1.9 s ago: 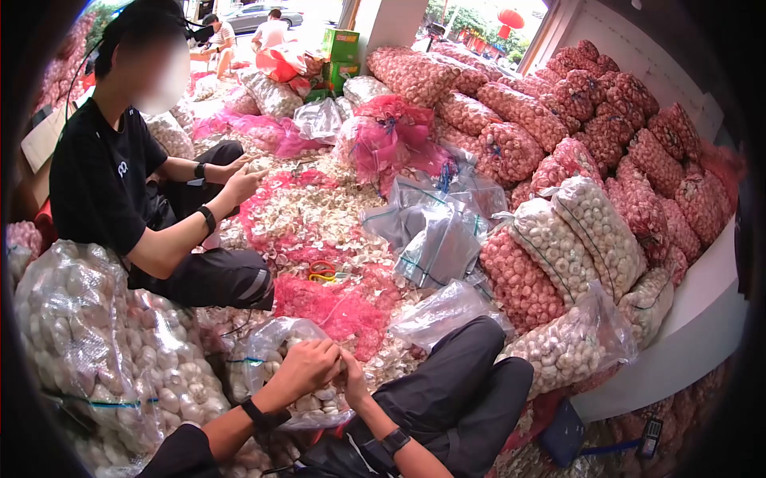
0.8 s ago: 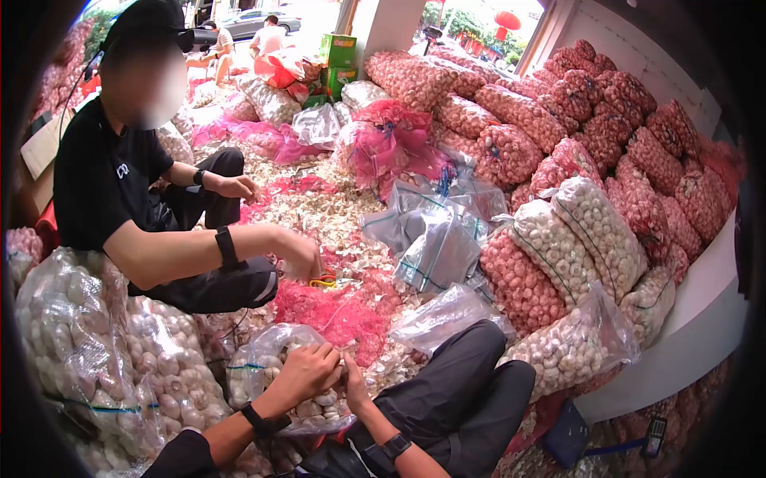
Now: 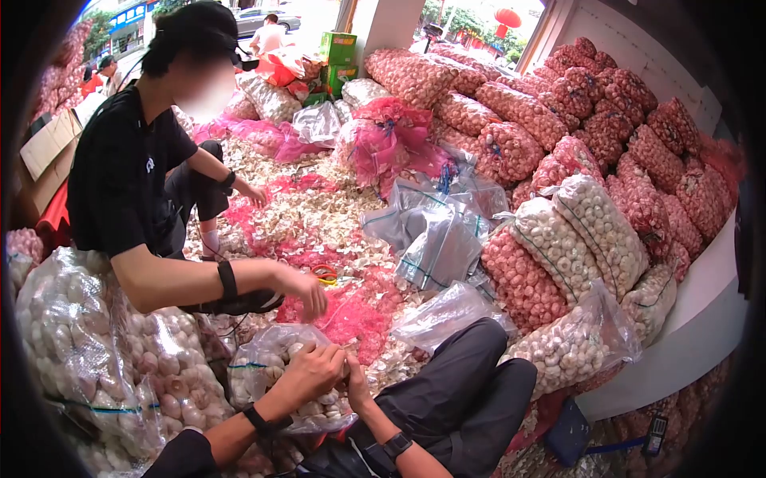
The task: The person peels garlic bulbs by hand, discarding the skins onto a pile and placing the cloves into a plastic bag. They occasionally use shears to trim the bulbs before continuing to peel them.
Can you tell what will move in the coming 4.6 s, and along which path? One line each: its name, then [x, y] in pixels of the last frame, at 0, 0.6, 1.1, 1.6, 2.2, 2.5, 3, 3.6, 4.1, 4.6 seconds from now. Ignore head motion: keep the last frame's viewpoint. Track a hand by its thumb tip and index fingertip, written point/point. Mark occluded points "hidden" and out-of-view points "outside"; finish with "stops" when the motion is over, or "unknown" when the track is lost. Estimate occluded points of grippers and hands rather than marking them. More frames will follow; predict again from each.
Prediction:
left hand: [338, 370]/[334, 362] [348, 356]/[345, 341] [344, 372]/[333, 359] [341, 370]/[334, 359] [344, 369]/[337, 358] [343, 370]/[338, 356] [338, 363]/[328, 358] [337, 359]/[328, 354] [336, 362]/[331, 355] [327, 367]/[330, 359]
right hand: [353, 354]/[338, 370] [349, 356]/[334, 363] [351, 354]/[335, 365] [348, 355]/[330, 358] [350, 355]/[329, 357] [353, 352]/[334, 354] [347, 354]/[334, 370] [340, 357]/[331, 373] [351, 356]/[332, 361] [344, 355]/[330, 361]

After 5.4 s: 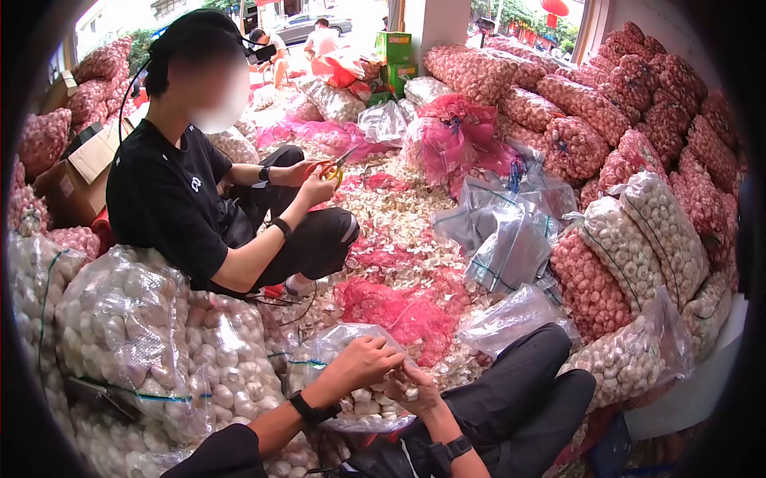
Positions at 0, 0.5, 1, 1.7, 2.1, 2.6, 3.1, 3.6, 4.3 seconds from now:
left hand: [388, 369]/[393, 359] [385, 374]/[385, 365] [391, 366]/[385, 363] [395, 361]/[385, 360] [398, 362]/[389, 361] [397, 358]/[388, 362] [398, 361]/[395, 363] stops

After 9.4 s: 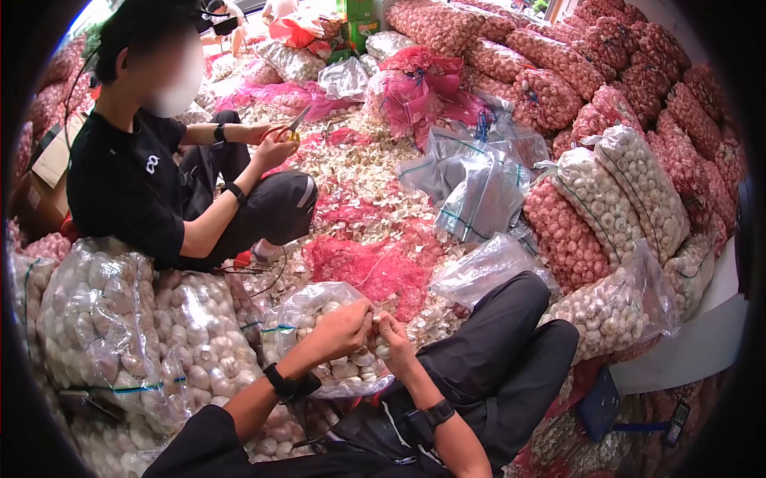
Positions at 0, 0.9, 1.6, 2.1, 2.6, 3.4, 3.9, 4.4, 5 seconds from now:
white garlic bulb: [381, 344] [380, 344] [379, 334] [373, 323] [373, 323] [373, 326] [376, 325] [370, 320] [369, 319]
right hand: [385, 315]/[373, 328] [382, 316]/[371, 322] [382, 315]/[372, 319] [375, 319]/[366, 323] [374, 318]/[370, 315] [375, 319]/[368, 323] [376, 318]/[371, 316] [369, 320]/[365, 315] [369, 320]/[367, 314]

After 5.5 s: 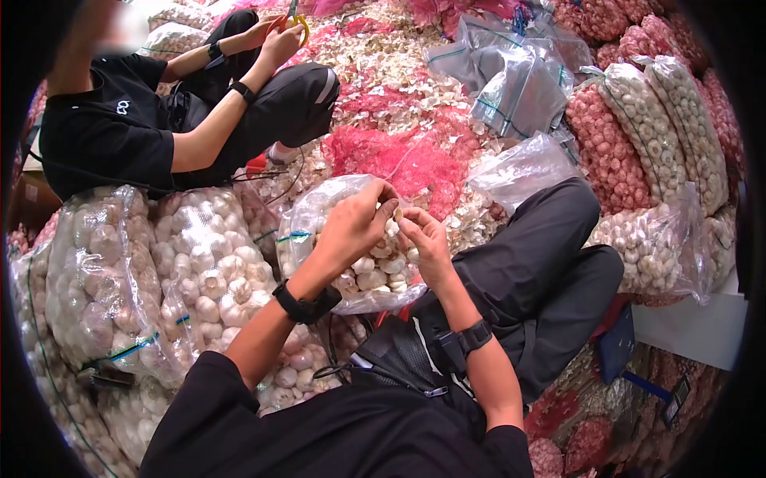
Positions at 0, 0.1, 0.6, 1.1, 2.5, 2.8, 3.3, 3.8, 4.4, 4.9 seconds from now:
white garlic bulb: [399, 222] [398, 223] [401, 220] [401, 218] [408, 223] [404, 222] [405, 221] [413, 218] stops
left hand: [393, 204]/[388, 198] [392, 201]/[388, 194] [398, 214]/[394, 206] [392, 209]/[387, 205] [401, 221]/[396, 215] [400, 213]/[395, 212] [402, 217]/[396, 214] [409, 213]/[403, 216] [410, 217]/[413, 203] [402, 215]/[403, 206]
right hand: [401, 221]/[395, 217] [401, 220]/[395, 217] [404, 218]/[396, 214] [408, 216]/[398, 215] [409, 215]/[404, 226] [408, 215]/[401, 228] [411, 217]/[405, 224] [416, 214]/[409, 224] [417, 217]/[412, 218] [414, 217]/[416, 211]

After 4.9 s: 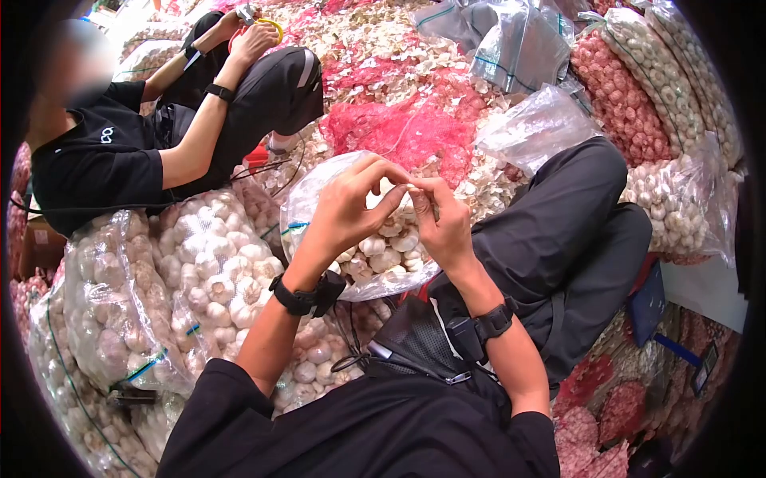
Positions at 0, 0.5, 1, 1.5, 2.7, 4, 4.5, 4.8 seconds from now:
left hand: [400, 190]/[400, 180] [403, 189]/[399, 178] [404, 191]/[399, 191] [405, 192]/[399, 194] [405, 199]/[392, 199] [406, 198]/[406, 188] [406, 197]/[402, 192] [403, 196]/[398, 190]
right hand: [414, 190]/[416, 183] [414, 188]/[415, 184] [412, 195]/[415, 194] [414, 196]/[418, 193] [413, 199]/[417, 194] [417, 194]/[403, 204] stops

